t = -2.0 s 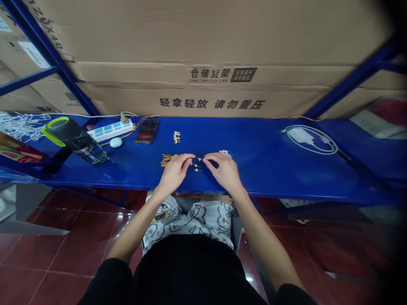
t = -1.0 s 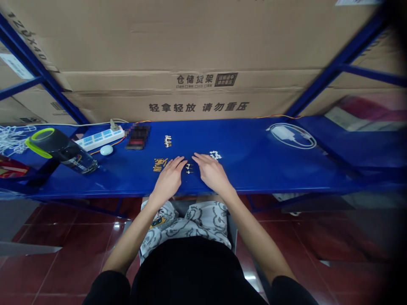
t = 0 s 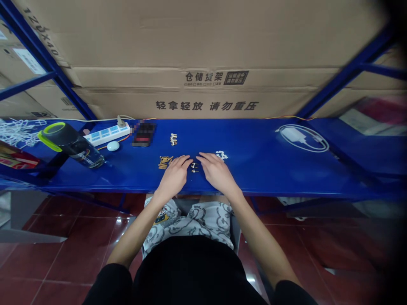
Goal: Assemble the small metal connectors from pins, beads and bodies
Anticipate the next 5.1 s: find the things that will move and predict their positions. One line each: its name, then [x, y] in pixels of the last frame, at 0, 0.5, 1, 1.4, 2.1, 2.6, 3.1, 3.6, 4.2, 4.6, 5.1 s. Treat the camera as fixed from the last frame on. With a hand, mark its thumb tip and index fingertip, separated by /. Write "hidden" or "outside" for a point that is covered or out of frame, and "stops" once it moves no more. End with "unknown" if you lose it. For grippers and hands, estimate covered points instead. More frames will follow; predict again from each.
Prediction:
small gold connector with white bead: hidden hidden hidden hidden [169, 160] [195, 166] [197, 166] [197, 165] [197, 163] stops
left hand: [183, 169]/[193, 160] [185, 166]/[192, 161] [169, 161]/[168, 161] [170, 161]/[170, 163] [167, 163]/[169, 164] [194, 168]/[194, 168] [196, 167]/[197, 166] [197, 167]/[197, 165] stops
right hand: [204, 164]/[195, 157] [209, 159]/[208, 152] [229, 157]/[222, 159] [222, 159]/[219, 161] [214, 155]/[212, 156] [204, 170]/[201, 169] [202, 167]/[198, 166] [204, 166]/[200, 165] [203, 162]/[201, 162] stops

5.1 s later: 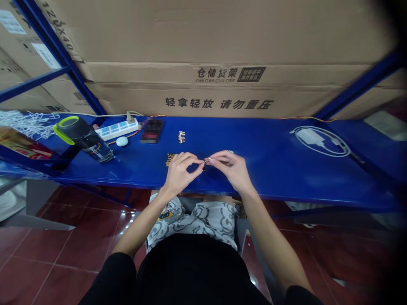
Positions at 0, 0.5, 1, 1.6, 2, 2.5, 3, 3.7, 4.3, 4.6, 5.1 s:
left hand: [203, 163]/[203, 164] [203, 164]/[203, 164] [203, 162]/[203, 161] [201, 161]/[202, 160] [191, 164]/[201, 159] stops

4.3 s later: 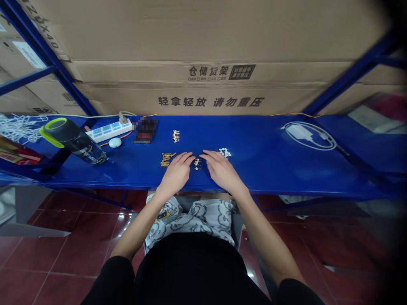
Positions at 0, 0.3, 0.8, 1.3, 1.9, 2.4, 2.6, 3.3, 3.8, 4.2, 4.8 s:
small gold connector with white bead: [196, 169] [196, 169] [196, 169] [196, 169] hidden hidden hidden [184, 134] stops
small gold connector with white bead: [196, 164] [196, 164] [196, 164] [196, 164] hidden hidden hidden [184, 131] stops
small gold connector with white bead: [196, 160] [196, 160] [196, 160] [196, 160] hidden hidden hidden [185, 129] stops
gold connector pin: hidden hidden hidden hidden hidden hidden hidden hidden hidden [166, 165] [189, 171]
left hand: [186, 165]/[196, 158] [186, 165]/[196, 157] [186, 166]/[196, 156] [182, 165]/[194, 152] [183, 163]/[193, 154] [184, 163]/[194, 155] [184, 163]/[194, 156] [185, 161]/[193, 151] [160, 163]/[159, 163] [163, 165]/[162, 167] [185, 170]/[184, 172]
right hand: [210, 162]/[200, 156] [210, 162]/[200, 155] [208, 162]/[199, 155] [198, 173]/[194, 158] [199, 166]/[191, 165] [189, 143]/[183, 143] [185, 136]/[180, 136] [188, 130]/[182, 128] [233, 151]/[221, 147] [235, 155]/[225, 152] [227, 160]/[226, 161]

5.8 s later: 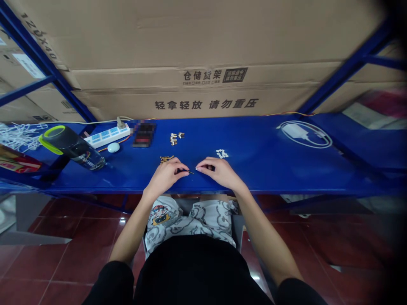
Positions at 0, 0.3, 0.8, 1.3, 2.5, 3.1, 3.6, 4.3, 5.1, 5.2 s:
gold connector pin: [191, 173] [193, 167] [196, 164] [196, 163] [200, 162] [197, 162] stops
small white bead: [196, 169] [197, 168] [201, 163] [200, 163] [205, 160] [200, 160] [198, 161] stops
left hand: [188, 172]/[189, 171] [192, 166]/[192, 167] [193, 164]/[194, 164] [193, 164]/[194, 164] [196, 163]/[198, 163] [194, 164]/[196, 163] stops
right hand: [198, 168]/[196, 170] [199, 167]/[196, 169] [202, 163]/[200, 165] [202, 163]/[200, 165] [204, 160]/[203, 159] [201, 161]/[200, 160] [199, 163]/[198, 161] [197, 164]/[195, 160] stops

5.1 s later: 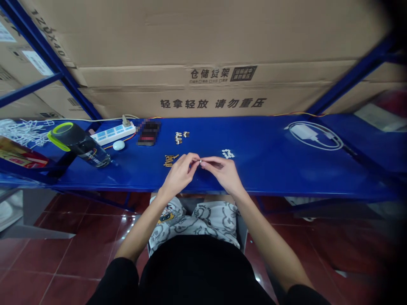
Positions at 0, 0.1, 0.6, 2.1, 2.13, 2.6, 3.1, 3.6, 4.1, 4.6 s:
gold connector pin: [200, 160] [200, 160] [200, 164] [200, 170] stops
small white bead: [201, 160] [200, 160] [201, 164] [198, 170] stops
left hand: [198, 163]/[200, 162] [197, 163]/[201, 162] [197, 166]/[202, 164] [188, 168]/[198, 160] stops
right hand: [202, 164]/[200, 160] [201, 165]/[199, 161] [203, 164]/[200, 164] [211, 163]/[201, 159] [211, 164]/[201, 159] [210, 163]/[201, 158] [210, 164]/[199, 158] [210, 163]/[200, 158] [210, 163]/[200, 157] [218, 158]/[211, 155]

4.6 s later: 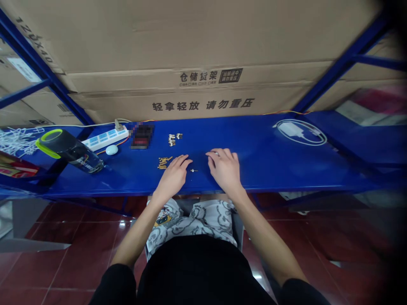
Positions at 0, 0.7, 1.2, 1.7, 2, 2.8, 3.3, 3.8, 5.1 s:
gold connector pin: hidden [163, 168] [163, 168] [163, 168] [163, 169] [165, 171] [171, 176] [172, 176] [192, 165]
small white bead: hidden hidden hidden [217, 150] [216, 151] [215, 151] [212, 153] [210, 155] [196, 166]
left hand: [183, 169]/[193, 162] [161, 168]/[161, 165] [159, 170]/[160, 169] [158, 173]/[161, 170] [161, 179]/[164, 169] [165, 184]/[166, 171] [167, 177]/[169, 173] [169, 174]/[171, 176] [191, 166]/[189, 164]
right hand: [211, 159]/[204, 155] [221, 157]/[218, 158] [223, 152]/[220, 154] [220, 151]/[216, 152] [219, 152]/[215, 152] [218, 152]/[214, 154] [213, 155]/[210, 155] [212, 156]/[208, 155] [198, 167]/[197, 166]

